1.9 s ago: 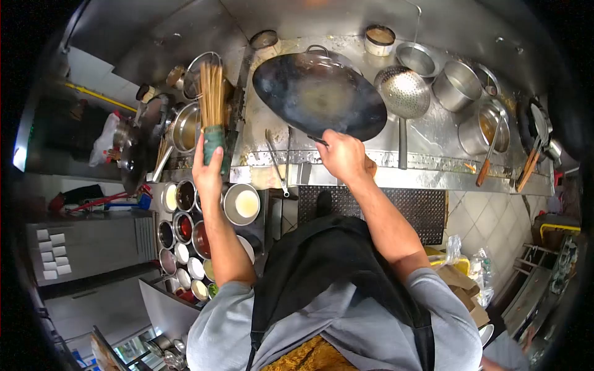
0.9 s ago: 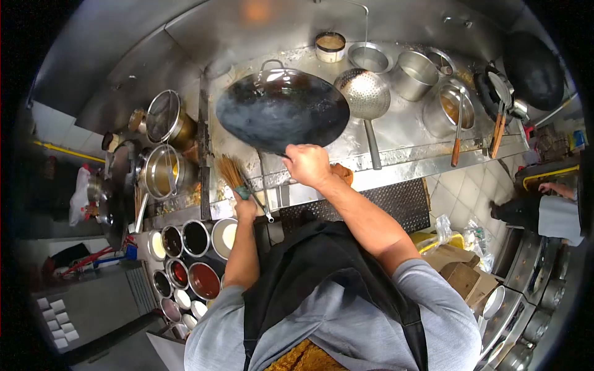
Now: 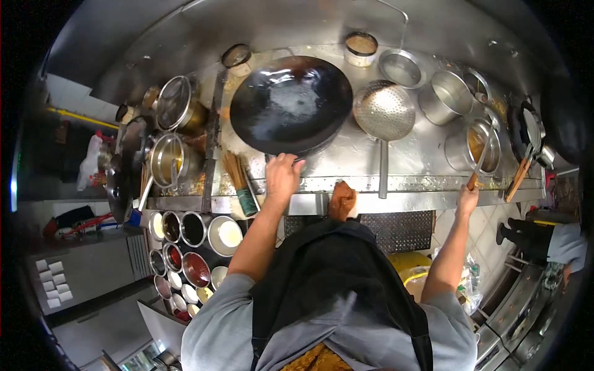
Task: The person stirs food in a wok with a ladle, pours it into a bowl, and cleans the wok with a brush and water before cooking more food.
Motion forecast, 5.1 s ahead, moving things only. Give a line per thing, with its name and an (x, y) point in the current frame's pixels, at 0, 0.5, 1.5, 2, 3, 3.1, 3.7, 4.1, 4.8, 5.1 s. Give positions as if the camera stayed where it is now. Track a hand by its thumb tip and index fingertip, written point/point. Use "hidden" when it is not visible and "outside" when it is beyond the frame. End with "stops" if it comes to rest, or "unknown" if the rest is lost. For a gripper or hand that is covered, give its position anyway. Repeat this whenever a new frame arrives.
bamboo wok brush with green handle: (240, 184) (240, 184) (240, 184) (240, 184) (263, 119) (272, 126) (272, 104) (269, 137) (195, 142) (182, 134)
steel ladle with wooden handle: (484, 150) (455, 96) (419, 91) (352, 150) (479, 168) stops
left hand: (300, 160)/(294, 156) (305, 157)/(299, 155) (297, 158)/(295, 154) (287, 166)/(287, 157) (249, 153)/(242, 125) (256, 139)/(260, 119) (267, 124)/(268, 108) (248, 154)/(259, 132) (204, 175)/(187, 161) (196, 168)/(178, 155)
right hand: (460, 183)/(468, 183) (441, 130)/(441, 130) (440, 106)/(428, 106) (392, 184)/(381, 175) (370, 146)/(374, 131) (291, 158)/(288, 139) (289, 159)/(294, 157) (295, 159)/(300, 159) (294, 160)/(304, 160) (295, 161)/(305, 162)

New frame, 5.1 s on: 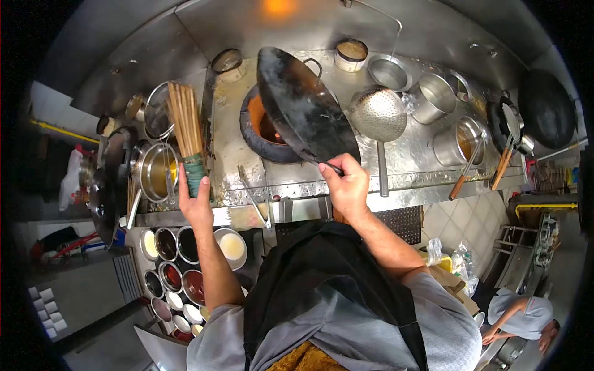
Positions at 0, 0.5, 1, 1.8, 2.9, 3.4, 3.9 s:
black wok: (306, 109) (289, 111) (291, 108) stops
bamboo wok brush with green handle: (189, 139) (185, 32) (242, 96) (261, 72) (206, 86) (234, 184) (276, 205)
left hand: (206, 176)/(184, 162) (201, 44)/(173, 40) (241, 118)/(236, 105) (274, 88)/(256, 76) (214, 105)/(200, 92) (244, 202)/(231, 189) (462, 186)/(462, 171)
right hand: (321, 163)/(330, 164) (294, 167)/(299, 165) (294, 167)/(296, 165) (292, 165)/(295, 164) (291, 167)/(289, 161) (386, 242)/(385, 240) (422, 257)/(420, 256)

